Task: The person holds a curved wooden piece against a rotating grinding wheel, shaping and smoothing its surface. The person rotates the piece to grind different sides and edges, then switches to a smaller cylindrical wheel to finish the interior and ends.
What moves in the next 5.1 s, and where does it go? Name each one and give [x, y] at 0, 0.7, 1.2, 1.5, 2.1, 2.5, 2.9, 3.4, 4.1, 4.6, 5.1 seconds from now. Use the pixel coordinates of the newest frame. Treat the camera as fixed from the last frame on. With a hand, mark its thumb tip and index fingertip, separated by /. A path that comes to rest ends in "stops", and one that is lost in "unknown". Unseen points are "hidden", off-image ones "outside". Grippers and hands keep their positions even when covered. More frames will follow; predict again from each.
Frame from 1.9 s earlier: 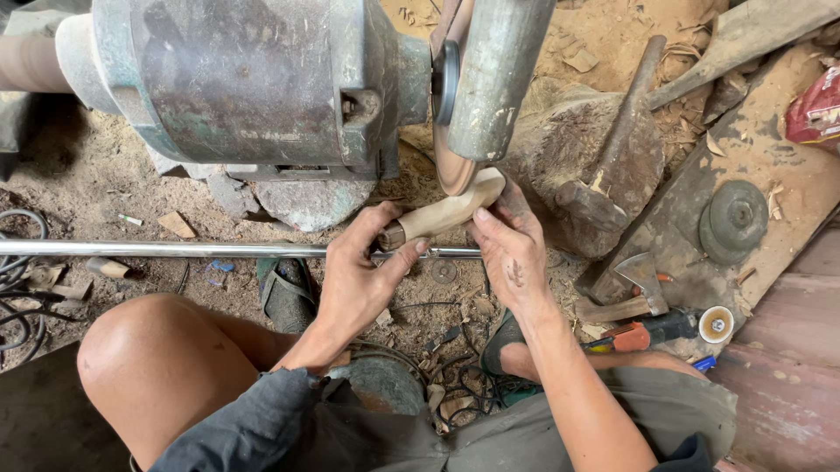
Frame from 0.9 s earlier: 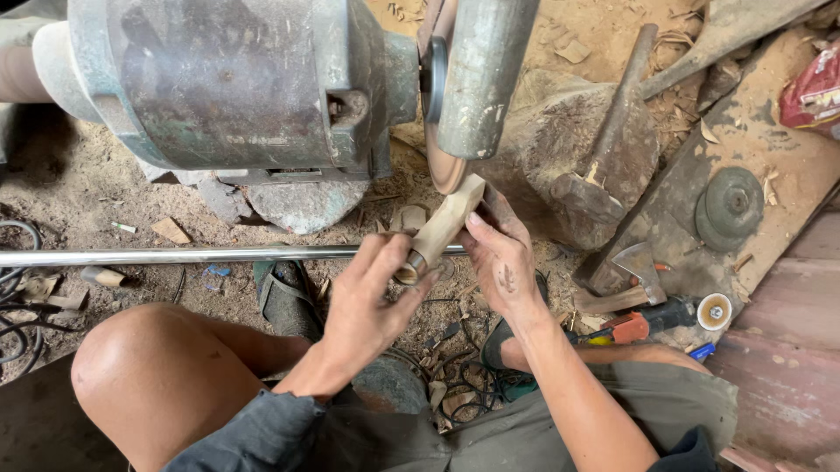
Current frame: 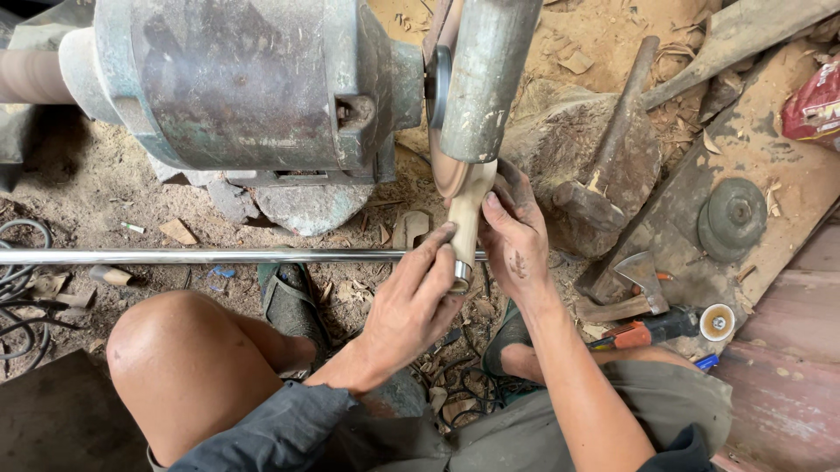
curved wooden handle with metal ferrule: [466, 216] [441, 217] [438, 220] [446, 228] [433, 216] [436, 230] [459, 227] [451, 218] [456, 247] [464, 238] [487, 233]
left hand: [456, 289]/[450, 249] [425, 266]/[410, 226] [418, 270]/[406, 235] [425, 297]/[425, 257] [406, 251]/[399, 212] [422, 288]/[413, 264] [451, 303]/[463, 268] [448, 290]/[445, 237] [425, 330]/[457, 308] [399, 276]/[406, 250] [453, 274]/[454, 256]
right hand: [489, 195]/[490, 156] [470, 197]/[477, 157] [461, 208]/[469, 168] [470, 217]/[470, 180] [465, 205]/[480, 168] [460, 226]/[463, 189] [482, 216]/[476, 172] [474, 194]/[469, 163] [511, 218]/[480, 201] [507, 228]/[512, 210] [485, 248]/[479, 220]

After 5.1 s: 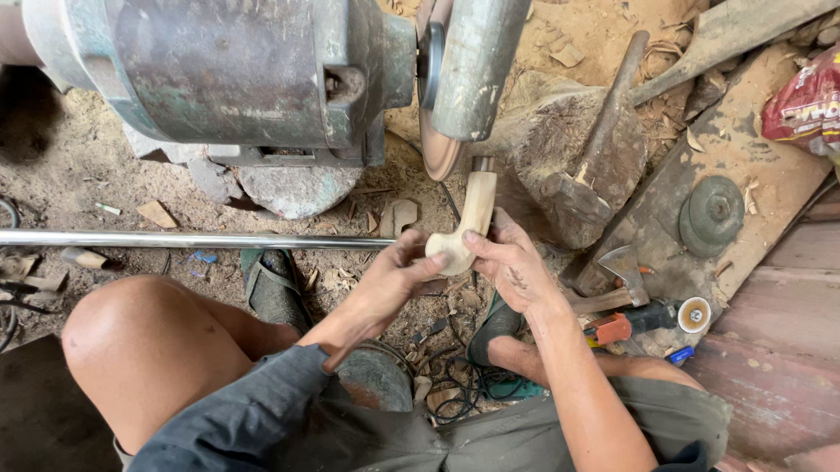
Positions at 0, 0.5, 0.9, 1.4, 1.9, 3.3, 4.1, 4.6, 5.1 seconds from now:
curved wooden handle with metal ferrule: [474, 220] [466, 192] [462, 190] [440, 201] [460, 231] [446, 266] [441, 198] [445, 194] [453, 190]
left hand: [439, 261]/[440, 244] [441, 213]/[449, 202] [440, 195]/[453, 187] [420, 208]/[432, 197] [427, 240]/[425, 215] [439, 234]/[458, 241] [433, 229]/[413, 214] [435, 224]/[422, 216] [444, 224]/[434, 213]
right hand: [471, 235]/[466, 208] [496, 170]/[480, 147] [492, 153]/[478, 128] [468, 169]/[457, 144] [474, 238]/[471, 228] [471, 246]/[464, 213] [470, 197]/[471, 167] [471, 183]/[472, 158] [478, 177]/[476, 149]

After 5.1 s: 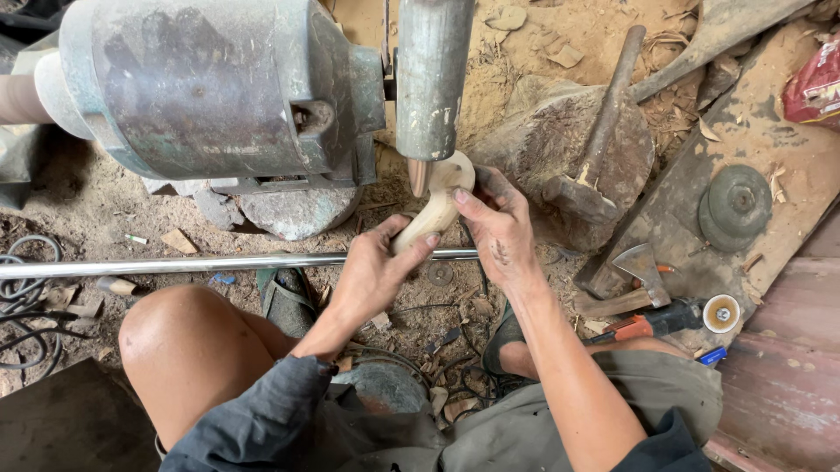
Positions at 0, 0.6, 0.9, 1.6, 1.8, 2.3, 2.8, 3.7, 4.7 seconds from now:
curved wooden handle with metal ferrule: [438, 210] [465, 204] [478, 203] [469, 240] [470, 234] [459, 241] [401, 293] [432, 268] [467, 194]
left hand: [431, 243]/[425, 232] [475, 245]/[465, 240] [500, 245]/[491, 229] [482, 285]/[451, 257] [483, 283]/[451, 255] [424, 272]/[423, 250] [378, 229]/[382, 243] [388, 255]/[367, 223] [460, 205]/[438, 183]
right hand: [460, 196]/[459, 169] [470, 176]/[459, 152] [468, 179]/[453, 156] [501, 226]/[484, 190] [504, 213]/[492, 177] [501, 227]/[504, 183] [429, 307]/[406, 317] [465, 279]/[441, 251] [499, 184]/[478, 165]

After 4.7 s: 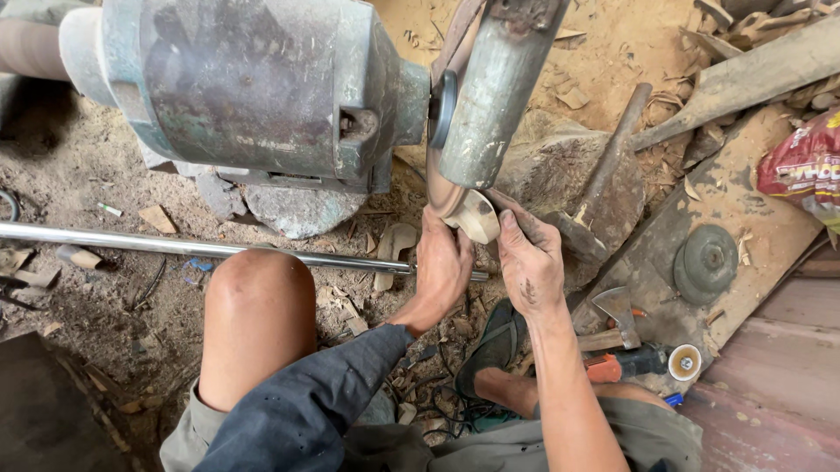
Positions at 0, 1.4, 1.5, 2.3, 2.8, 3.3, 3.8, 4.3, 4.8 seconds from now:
curved wooden handle with metal ferrule: [472, 219] [470, 224] [471, 225] [468, 227] [467, 235] [463, 247] [455, 247] [445, 248] [445, 249]
left hand: [463, 227]/[444, 202] [499, 245]/[489, 259] [502, 248]/[492, 267] [494, 255]/[467, 243] [496, 269]/[482, 270] [487, 283]/[480, 305] [470, 279]/[459, 309] [457, 270]/[447, 291] [459, 275]/[439, 307]
right hand: [510, 216]/[489, 193] [491, 213]/[483, 192] [486, 208]/[481, 190] [489, 223]/[483, 195] [483, 213]/[481, 187] [478, 211]/[476, 188] [476, 209]/[475, 193] [474, 210]/[475, 200] [468, 213]/[471, 200]

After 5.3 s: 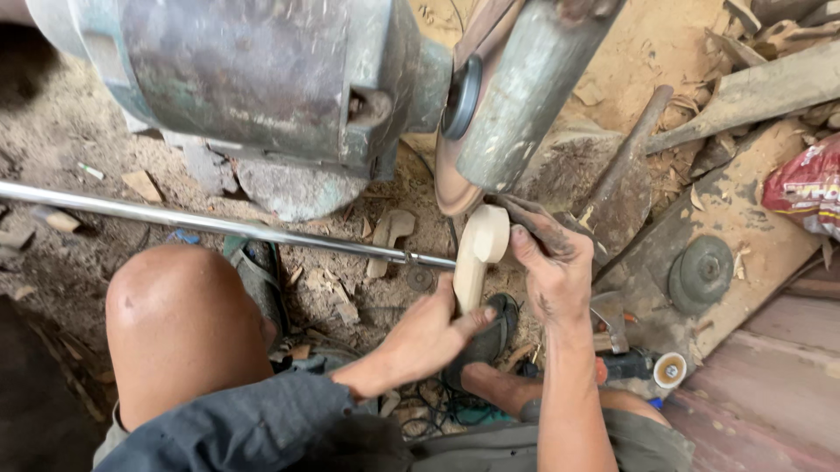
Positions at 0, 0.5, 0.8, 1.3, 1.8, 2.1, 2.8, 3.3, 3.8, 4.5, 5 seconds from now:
curved wooden handle with metal ferrule: [475, 254] [484, 229] [482, 223] [481, 217] [466, 244] [457, 243] [464, 236] [479, 239] [477, 262] [473, 228] [466, 213]
left hand: [493, 308]/[462, 285] [469, 252]/[455, 224] [472, 244]/[442, 201] [493, 243]/[462, 217] [485, 282]/[476, 283] [473, 278]/[457, 303] [466, 289]/[439, 310] [454, 291]/[421, 264] [445, 289]/[430, 262] [423, 244]/[420, 196] [423, 225]/[421, 183]
right hand: [514, 235]/[511, 207] [522, 235]/[518, 200] [510, 228]/[508, 197] [504, 212]/[498, 191] [493, 202]/[493, 194] [491, 204]/[495, 200] [511, 208]/[500, 186] [541, 238]/[531, 210] [528, 270]/[522, 220] [498, 253]/[514, 197] [486, 244]/[502, 188]

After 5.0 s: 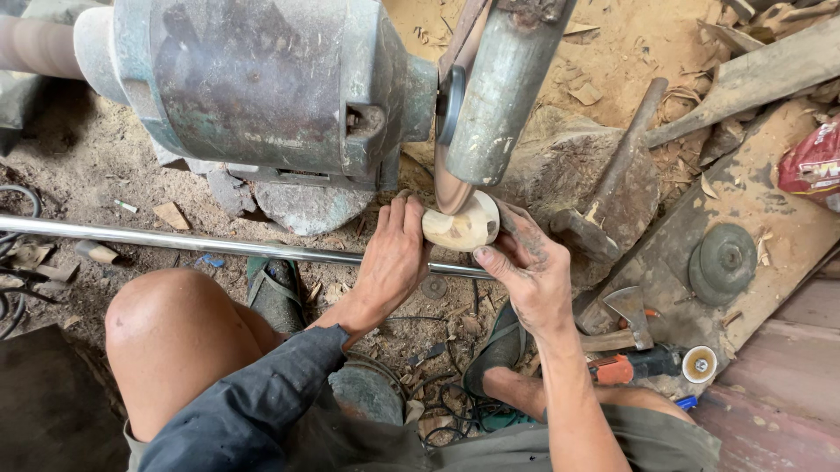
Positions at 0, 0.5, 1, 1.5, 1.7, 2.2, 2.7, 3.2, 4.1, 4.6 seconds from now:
curved wooden handle with metal ferrule: [459, 227] [461, 227] [461, 229] [463, 220] [462, 220] [464, 225] [475, 230] [481, 237] [490, 240] [493, 236]
left hand: [422, 241]/[417, 201] [427, 241]/[423, 201] [429, 245]/[431, 210] [444, 232]/[439, 196] [443, 230]/[439, 193] [476, 240]/[461, 210] [501, 261]/[480, 241] [513, 275]/[505, 283] [516, 279]/[509, 297] [489, 285]/[467, 262]
right hand: [477, 254]/[490, 201] [476, 253]/[489, 201] [475, 251]/[488, 201] [475, 232]/[482, 189] [474, 231]/[482, 186] [486, 221]/[478, 194] [496, 206]/[483, 187] [495, 202]/[485, 190] [516, 198]/[503, 180] [526, 225]/[510, 196]

